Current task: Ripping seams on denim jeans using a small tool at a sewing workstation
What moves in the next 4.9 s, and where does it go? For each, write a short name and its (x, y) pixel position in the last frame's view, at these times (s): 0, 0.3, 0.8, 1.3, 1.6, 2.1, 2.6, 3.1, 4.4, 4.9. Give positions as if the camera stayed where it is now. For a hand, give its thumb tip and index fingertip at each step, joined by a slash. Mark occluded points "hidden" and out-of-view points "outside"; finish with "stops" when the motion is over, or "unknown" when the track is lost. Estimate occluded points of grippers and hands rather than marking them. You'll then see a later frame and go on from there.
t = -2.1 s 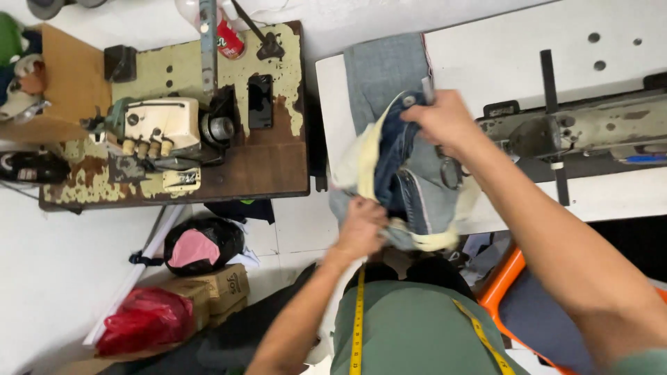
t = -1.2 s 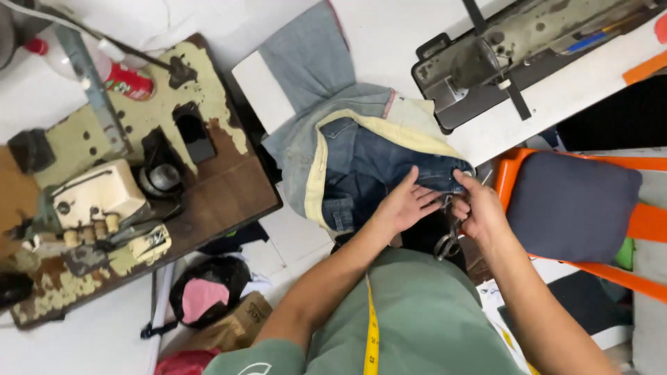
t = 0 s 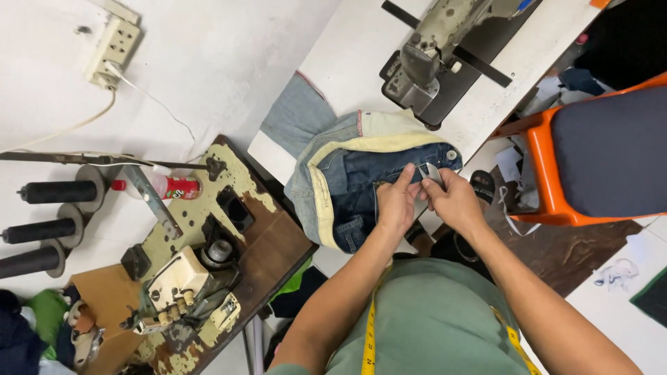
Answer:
inside-out blue denim jeans: (349, 172) (349, 168) (348, 168) (346, 167) (346, 164) (346, 164) (335, 167) (330, 170) (326, 170) (330, 174)
metal scissors: (443, 190) (435, 181) (461, 189) (435, 178) (438, 207) (437, 195) (446, 168) (441, 211) (441, 209) (429, 210)
left hand: (414, 166)/(404, 178) (414, 161)/(410, 174) (397, 165)/(398, 174) (408, 160)/(409, 173) (407, 163)/(410, 176) (408, 160)/(410, 168) (392, 152)/(385, 164) (380, 152)/(374, 166) (373, 141)/(387, 142) (357, 133)/(364, 136)
right hand: (427, 181)/(424, 192) (423, 175)/(429, 181) (448, 141)/(445, 149) (417, 170)/(420, 179) (415, 168)/(413, 172) (414, 157)/(414, 171) (420, 151)/(426, 157) (422, 156)/(427, 161) (426, 163)/(434, 171) (410, 168)/(416, 189)

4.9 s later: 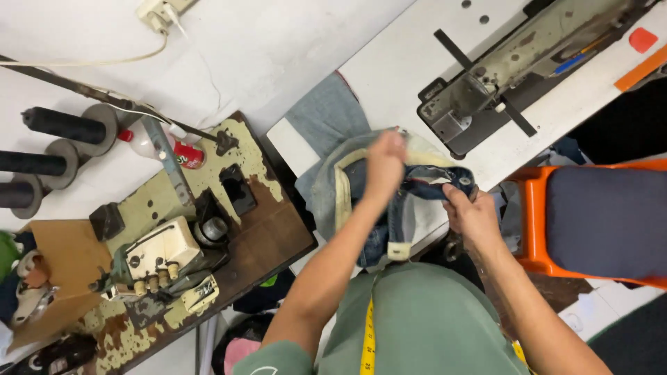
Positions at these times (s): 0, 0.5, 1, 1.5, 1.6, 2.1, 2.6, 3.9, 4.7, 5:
inside-out blue denim jeans: (363, 175) (367, 173) (363, 177) (368, 177) (369, 179) (376, 174) (390, 179) (366, 180) (362, 178) (362, 174)
metal scissors: (459, 229) (481, 216) (490, 212) (453, 193) (458, 173) (468, 162) (477, 167) (424, 201) (439, 216) (430, 200)
left hand: (395, 142)/(402, 147) (333, 133)/(340, 137) (406, 226)/(408, 227) (409, 226)/(403, 221) (389, 234)/(384, 228) (369, 234)/(362, 233) (379, 167)/(380, 163) (380, 190)/(378, 196) (384, 185)/(380, 192) (387, 182)/(385, 188)
right hand: (447, 187)/(450, 207) (458, 195)/(466, 211) (473, 193)/(493, 189) (419, 193)/(423, 192) (428, 180)/(428, 179) (431, 167)/(424, 159) (458, 175)/(456, 157) (397, 201)/(401, 211) (392, 187)/(396, 192) (398, 179)/(405, 191)

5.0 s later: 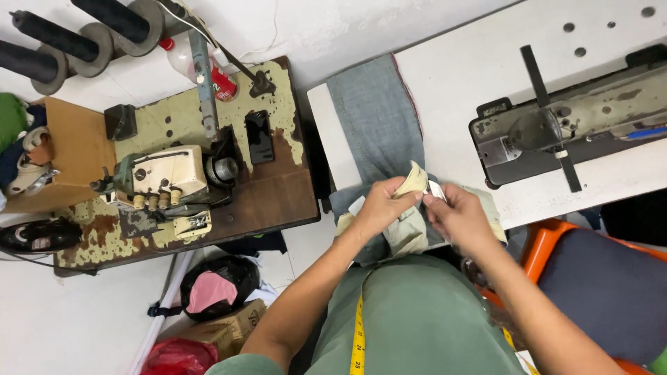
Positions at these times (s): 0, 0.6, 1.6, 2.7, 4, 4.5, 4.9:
inside-out blue denim jeans: (396, 177) (390, 189) (391, 182) (393, 190) (393, 192) (389, 182) (390, 181)
metal scissors: (455, 229) (481, 238) (471, 228) (473, 243) (488, 249) (473, 245) (468, 249)
left hand: (419, 195)/(415, 200) (417, 223)/(422, 219) (425, 195)/(418, 208) (424, 215)/(420, 211) (431, 222)/(427, 229) (422, 195)/(422, 183) (427, 204)/(430, 198)
right hand: (431, 196)/(434, 211) (432, 211)/(445, 212) (424, 211)/(430, 215) (429, 224)/(431, 229) (443, 221)/(452, 227) (435, 206)/(440, 213) (434, 204)/(435, 207)

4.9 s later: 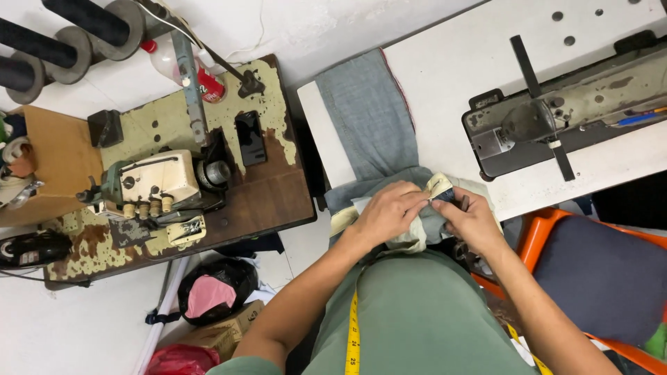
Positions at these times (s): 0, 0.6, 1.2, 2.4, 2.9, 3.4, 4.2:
inside-out blue denim jeans: (388, 179) (384, 179) (388, 179) (391, 184) (391, 185) (388, 187) (391, 149)
metal scissors: (469, 245) (469, 247) (466, 252) (485, 245) (471, 269) (446, 216) (506, 193)
left hand: (426, 201)/(429, 195) (423, 194)/(425, 187) (424, 194)/(421, 196) (437, 211)/(438, 205) (426, 217)/(427, 215) (390, 176)/(385, 171) (395, 224)/(391, 221)
right hand: (433, 201)/(434, 204) (431, 206)/(433, 214) (438, 210)/(430, 226) (442, 208)/(448, 224) (438, 212)/(441, 221) (428, 214)/(436, 205) (497, 195)/(489, 179)

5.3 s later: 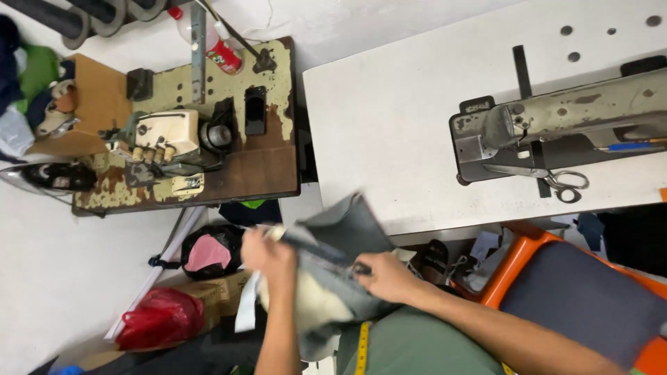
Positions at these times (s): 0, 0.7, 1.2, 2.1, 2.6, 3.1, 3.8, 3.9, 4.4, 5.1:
inside-out blue denim jeans: (325, 279) (368, 208) (366, 179) (345, 189) (343, 185) (349, 186) stops
orange-red tailor's chalk: outside outside (577, 150) (377, 135) (381, 131) (389, 152) (389, 158) (389, 165) (385, 176) (387, 177)
left hand: (267, 235)/(263, 224) (384, 136)/(382, 135) (391, 148)/(383, 120) (376, 158)/(370, 125) (365, 139)/(371, 124) (379, 140)/(376, 123) (383, 139)/(375, 125) (383, 138)/(376, 124) (387, 165)/(383, 143) (379, 173)/(383, 144)
right hand: (359, 283)/(354, 277) (607, 198)/(621, 194) (558, 149)/(562, 151) (379, 138)/(384, 145) (378, 137)/(389, 143) (391, 155)/(395, 165) (383, 164)/(391, 170) (385, 171)/(392, 177) (386, 177)/(386, 184) (384, 181)/(394, 189)

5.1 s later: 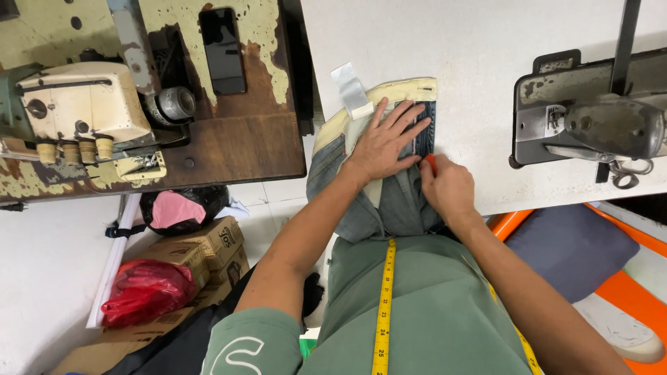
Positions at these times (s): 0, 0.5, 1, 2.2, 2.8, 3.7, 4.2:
inside-out blue denim jeans: (380, 177) (385, 179) (402, 187) (376, 357) (588, 322) (466, 133) (472, 132)
metal scissors: (604, 161) (604, 161) (604, 161) (517, 237) (567, 290) (439, 223) (439, 221)
orange-red tailor's chalk: (429, 161) (455, 173) outside outside outside hidden hidden
left hand: (421, 158)/(431, 120) (419, 159)/(431, 122) (418, 122)/(407, 113) (342, 370)/(353, 365) (519, 364)/(470, 340) (407, 202)/(401, 187) (406, 206)/(403, 196)
right hand: (423, 165)/(434, 174) (449, 177)/(443, 176) outside (522, 250)/(509, 247) (603, 298)/(585, 285) (420, 229)/(421, 239) (423, 230)/(425, 234)

